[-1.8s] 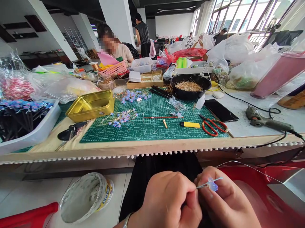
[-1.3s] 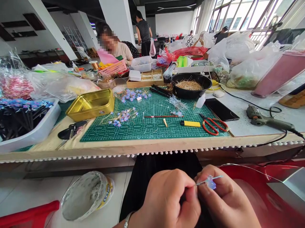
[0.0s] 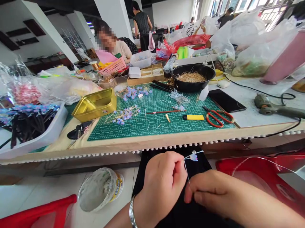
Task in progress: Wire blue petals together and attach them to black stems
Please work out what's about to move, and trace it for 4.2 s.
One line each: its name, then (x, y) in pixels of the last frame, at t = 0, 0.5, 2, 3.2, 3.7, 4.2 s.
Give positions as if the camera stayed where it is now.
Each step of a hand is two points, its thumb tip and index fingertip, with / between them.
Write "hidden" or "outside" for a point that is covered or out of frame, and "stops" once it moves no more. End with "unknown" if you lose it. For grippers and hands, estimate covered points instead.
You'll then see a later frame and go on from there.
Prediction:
small blue flower on wire stem: (193, 156) (201, 159) (224, 191) (214, 177) (211, 177) (188, 150)
thin pale blue binding wire: (187, 174) (252, 158) (195, 171) (192, 164) (249, 161) (183, 170)
left hand: (175, 162)/(182, 163) (184, 166)/(188, 171) (185, 181)/(197, 185) (190, 178)/(190, 182) (186, 175)/(188, 181) (170, 158)/(176, 156)
right hand: (194, 196)/(191, 207) (192, 159)/(195, 168) (187, 171)/(192, 183) (186, 155)/(188, 168) (188, 173)/(194, 189) (187, 190)/(186, 206)

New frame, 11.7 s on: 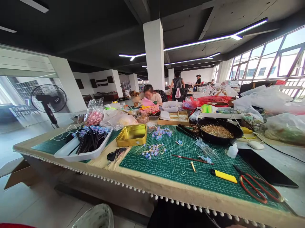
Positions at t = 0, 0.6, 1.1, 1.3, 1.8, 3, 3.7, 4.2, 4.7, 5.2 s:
small blue flower on wire stem: hidden hidden (232, 209) (222, 201) (220, 203) (228, 210) (229, 223) (218, 224) (213, 219) (213, 218)
larger blue flower on gold wire: hidden hidden outside outside hidden outside (218, 223) (211, 219) (207, 213) (206, 212)

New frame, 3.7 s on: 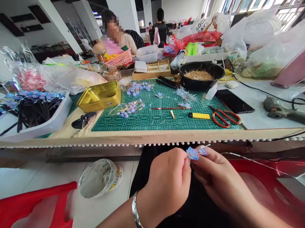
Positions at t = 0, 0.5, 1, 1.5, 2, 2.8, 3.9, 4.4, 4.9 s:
small blue flower on wire stem: (203, 151) (192, 153) (188, 150) (188, 150) (205, 172) (196, 159) (190, 165) (190, 163) (188, 161)
larger blue flower on gold wire: (192, 153) (186, 151) (183, 147) (182, 148) (197, 169) (184, 157) (181, 161) (178, 160) (184, 157)
thin pale blue binding wire: (253, 162) (242, 172) (235, 165) (234, 165) (190, 156) (235, 172) (239, 165) (180, 178) (236, 168)
left hand: (183, 160)/(188, 166) (179, 153)/(180, 158) (177, 151)/(179, 156) (175, 151)/(176, 157) (182, 166)/(185, 173) (181, 164)/(177, 168) (176, 166)/(175, 169) (173, 166)/(173, 172) (177, 165)/(175, 168)
right hand: (192, 155)/(195, 162) (188, 148)/(194, 156) (186, 145)/(192, 155) (188, 146)/(189, 157) (187, 154)/(187, 160) (189, 165)/(190, 170) (188, 178)/(181, 181) (177, 179)/(180, 190) (186, 155)/(195, 166)

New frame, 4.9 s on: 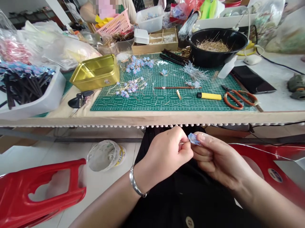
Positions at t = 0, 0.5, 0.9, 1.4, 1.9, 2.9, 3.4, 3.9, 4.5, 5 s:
small blue flower on wire stem: (197, 141) (200, 141) (210, 156) (209, 154) (202, 142) (223, 130) (210, 139) (220, 151) (213, 143) (237, 196)
larger blue flower on gold wire: (192, 137) (193, 139) (202, 152) (200, 151) (198, 141) (208, 134) (203, 139) (212, 150) (205, 139) (222, 184)
thin pale blue binding wire: (257, 149) (190, 152) (260, 147) hidden hidden (259, 137) (198, 148) (204, 140) (199, 153) (256, 147)
left hand: (184, 145)/(182, 148) (183, 147)/(182, 150) (188, 156)/(187, 158) (186, 155)/(187, 159) (188, 149)/(188, 155) (202, 143)/(195, 145) (192, 146)/(189, 146) (196, 154)/(193, 155) (192, 144)/(195, 144) (203, 181)/(206, 182)
right hand: (196, 135)/(204, 146) (198, 165)/(189, 167) (187, 150)/(189, 163) (193, 162)/(190, 175) (201, 149)/(195, 159) (205, 138)/(204, 140) (209, 149)/(198, 153) unknown

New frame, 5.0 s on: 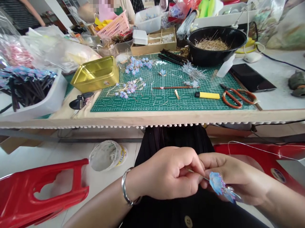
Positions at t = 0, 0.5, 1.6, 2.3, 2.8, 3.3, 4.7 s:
small blue flower on wire stem: (230, 194) (222, 180) (224, 181) (224, 180) (215, 160) hidden (248, 226)
larger blue flower on gold wire: (217, 183) (209, 168) (211, 168) (210, 166) (206, 155) (212, 158) (242, 215)
thin pale blue binding wire: (250, 146) (252, 143) (260, 151) (265, 158) (201, 170) hidden (271, 149)
left hand: (197, 180)/(200, 181) (204, 175)/(196, 165) (191, 164)/(193, 171) (192, 166)/(191, 169) (185, 160)/(189, 167) (192, 163)/(194, 174) (221, 196)/(220, 198)
right hand: (201, 177)/(201, 179) (200, 163)/(202, 164) (206, 163)/(202, 168) (207, 162)/(199, 166) (213, 184)/(197, 182) (215, 165)/(211, 160) (223, 200)/(217, 196)

